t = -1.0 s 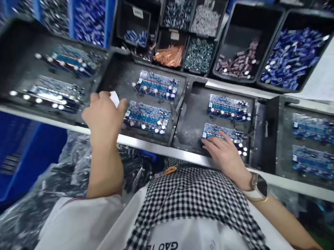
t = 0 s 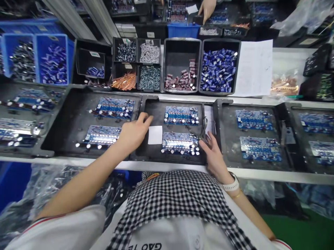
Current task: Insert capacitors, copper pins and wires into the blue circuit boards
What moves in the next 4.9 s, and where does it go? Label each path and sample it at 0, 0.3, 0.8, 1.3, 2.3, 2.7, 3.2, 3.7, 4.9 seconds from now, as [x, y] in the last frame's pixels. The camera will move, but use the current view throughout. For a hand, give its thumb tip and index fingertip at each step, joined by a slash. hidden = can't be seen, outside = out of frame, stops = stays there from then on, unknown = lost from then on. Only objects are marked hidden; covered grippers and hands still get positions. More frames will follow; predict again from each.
black tray with two blue circuit boards: [175, 132] [175, 131] [145, 121] [85, 123] [97, 118] stops
handful of brown capacitors: hidden hidden hidden hidden hidden [186, 78] [183, 94] [180, 119] [165, 142]
left hand: [146, 129]/[151, 121] [141, 133]/[146, 122] [77, 115]/[80, 104] [23, 121]/[35, 116] [183, 78]/[184, 73] [189, 81]/[188, 76] unknown
right hand: [200, 141]/[207, 131] [201, 140]/[206, 131] [177, 148]/[187, 112] [117, 144]/[129, 117] [186, 100]/[184, 98] [188, 88]/[185, 86] [200, 117]/[196, 114] [192, 120]/[191, 120] [184, 124]/[185, 120]

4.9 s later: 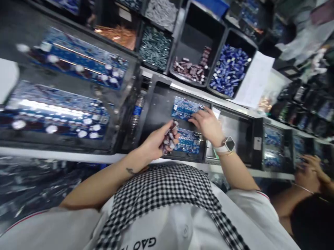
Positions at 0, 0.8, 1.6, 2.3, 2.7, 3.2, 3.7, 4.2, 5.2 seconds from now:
handful of brown capacitors: [170, 138] [167, 139] [161, 137] [167, 137] [166, 172] [165, 180] [164, 179] [165, 176] [157, 176]
left hand: [175, 121]/[176, 133] [173, 126]/[177, 126] [167, 125]/[171, 126] [167, 124]/[171, 127] [177, 155]/[180, 163] [179, 166]/[182, 171] [176, 160]/[180, 171] [175, 155]/[174, 171] [166, 153]/[165, 170]
right hand: [190, 121]/[190, 117] [187, 117]/[182, 116] [177, 114]/[175, 113] [175, 119]/[174, 117] [188, 151]/[185, 146] [191, 153]/[188, 151] [191, 154]/[186, 151] [179, 165]/[172, 158] [171, 159]/[166, 154]

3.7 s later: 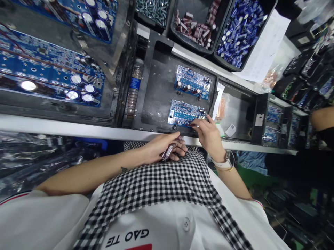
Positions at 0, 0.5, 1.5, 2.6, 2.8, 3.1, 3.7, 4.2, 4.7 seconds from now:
handful of brown capacitors: [169, 151] [170, 148] [161, 149] hidden hidden hidden hidden hidden hidden
handful of blue capacitors: hidden hidden hidden hidden hidden hidden [254, 16] [211, 92] [203, 105]
left hand: [180, 133]/[185, 143] [179, 128]/[179, 143] [169, 126]/[169, 142] [245, 13]/[243, 7] [240, 43]/[243, 31] [245, 40]/[247, 28] [257, 16]/[257, 20] [218, 80]/[228, 84] [212, 93]/[214, 94]
right hand: [195, 127]/[190, 125] [184, 136]/[177, 130] [175, 130]/[170, 125] [236, 59]/[233, 50] [229, 54]/[223, 52] [237, 53]/[236, 49] [213, 87]/[209, 85] [210, 84]/[208, 86] [208, 82]/[208, 87]

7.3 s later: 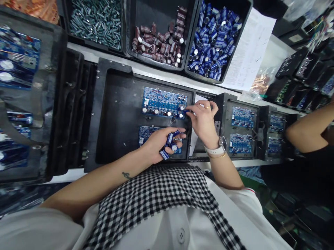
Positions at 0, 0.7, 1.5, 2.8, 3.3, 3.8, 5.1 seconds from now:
handful of blue capacitors: [171, 144] [170, 142] [170, 169] [169, 174] [166, 173] [167, 179] [172, 176]
left hand: [179, 129]/[185, 130] [178, 127]/[178, 129] [182, 153]/[188, 163] [176, 163]/[182, 165] [173, 158]/[175, 170] [177, 172]/[180, 176] [180, 168]/[181, 171]
right hand: [190, 112]/[185, 111] [189, 112]/[184, 110] [187, 117]/[189, 116] [182, 148]/[178, 143] [177, 164]/[173, 153] [183, 157]/[176, 153] [185, 150]/[183, 145]

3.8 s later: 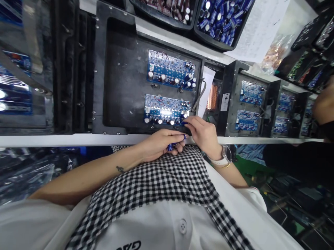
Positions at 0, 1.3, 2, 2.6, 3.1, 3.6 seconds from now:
left hand: [184, 137]/[187, 141] [187, 133]/[189, 136] [230, 17]/[235, 38] unknown
right hand: [189, 126]/[182, 122] [191, 120]/[189, 116] [223, 117]/[227, 110] [196, 128]/[195, 123] [190, 129]/[187, 124] [199, 104]/[194, 105]

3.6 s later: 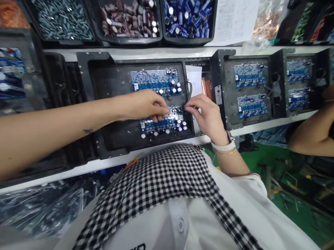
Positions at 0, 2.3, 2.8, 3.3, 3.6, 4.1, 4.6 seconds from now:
right hand: [186, 110]/[182, 111] [175, 65]/[176, 74] [176, 65]/[174, 74] [176, 68]/[174, 74] [172, 73]/[167, 75] [139, 98]/[141, 100] [145, 78]/[140, 82]

